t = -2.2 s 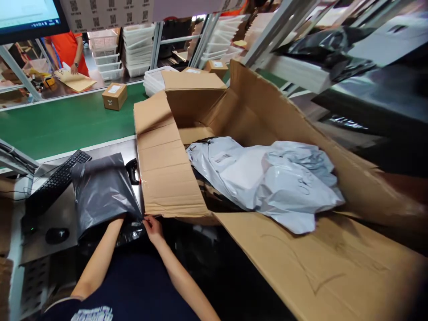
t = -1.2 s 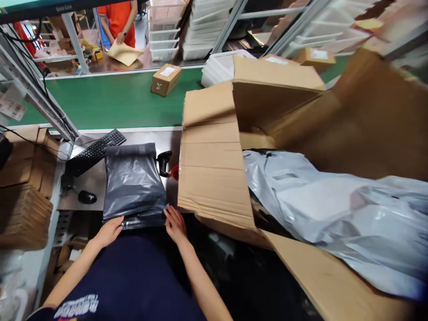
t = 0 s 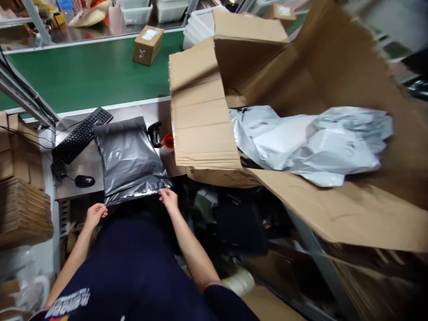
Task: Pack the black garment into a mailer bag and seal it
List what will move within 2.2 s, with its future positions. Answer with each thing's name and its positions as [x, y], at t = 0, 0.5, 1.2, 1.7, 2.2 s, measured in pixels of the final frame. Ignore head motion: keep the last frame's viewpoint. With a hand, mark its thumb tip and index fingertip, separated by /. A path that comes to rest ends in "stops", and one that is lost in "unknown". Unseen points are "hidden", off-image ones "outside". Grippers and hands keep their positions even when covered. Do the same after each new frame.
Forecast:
black plastic mailer bag: [130, 160] [120, 160] [128, 163] [127, 154] [127, 155]
left hand: [109, 207]/[106, 207] [95, 204]/[91, 199] [100, 199]/[113, 190] [105, 191]/[108, 189] [99, 177]/[102, 185]

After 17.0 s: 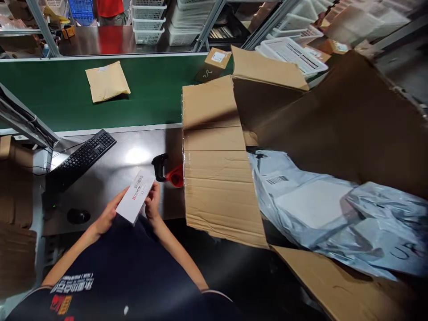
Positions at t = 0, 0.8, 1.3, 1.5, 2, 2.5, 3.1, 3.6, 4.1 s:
white product box with flap lid: [136, 194] [136, 198] [116, 185] [119, 187] [118, 189] [119, 189] [116, 185] stops
right hand: [144, 200]/[147, 182] [150, 176]/[150, 176] [165, 163]/[163, 171] [159, 161]/[160, 164] [175, 189]/[168, 187] [164, 211]/[167, 203] [164, 194]/[164, 186] [162, 201]/[167, 192] [157, 199]/[161, 190]

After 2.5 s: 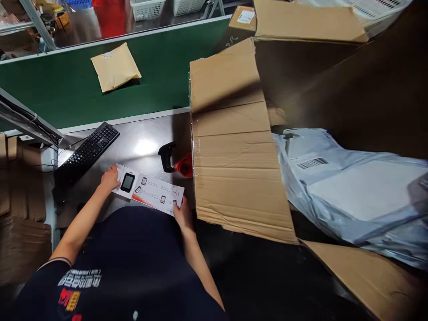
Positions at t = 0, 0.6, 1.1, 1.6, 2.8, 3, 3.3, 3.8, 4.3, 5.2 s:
left hand: [116, 182]/[114, 167] [116, 180]/[108, 165] [113, 179]/[111, 166] [116, 179]/[118, 177] [111, 180]/[116, 179] [113, 180]/[116, 177] [116, 178]/[116, 179] [111, 175]/[111, 172] [115, 181]/[113, 178] [112, 184]/[113, 178]
right hand: [174, 204]/[177, 195] [173, 185]/[173, 177] [171, 193]/[176, 183] [165, 192]/[169, 181] [134, 190]/[132, 185] [133, 192]/[131, 187] [134, 190]/[132, 184] [133, 190]/[132, 185] [134, 192]/[132, 191] unknown

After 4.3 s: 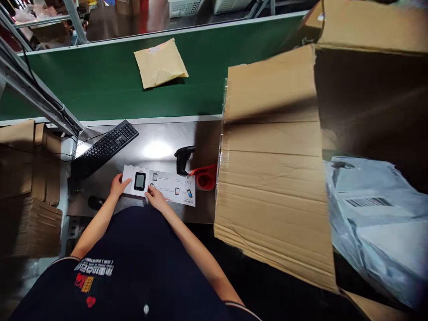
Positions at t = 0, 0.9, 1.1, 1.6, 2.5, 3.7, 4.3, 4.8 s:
small black electronic device: [140, 181] [140, 184] [138, 188] [144, 183] [145, 184] hidden hidden [130, 188]
white insert card: hidden hidden hidden hidden hidden hidden [137, 190] [129, 194]
left hand: [128, 180]/[126, 176] [125, 182]/[126, 176] [122, 188]/[121, 181] [127, 180]/[128, 176] [137, 197]/[134, 178] [141, 201]/[144, 188] [131, 198]/[135, 188] [126, 190]/[124, 187]

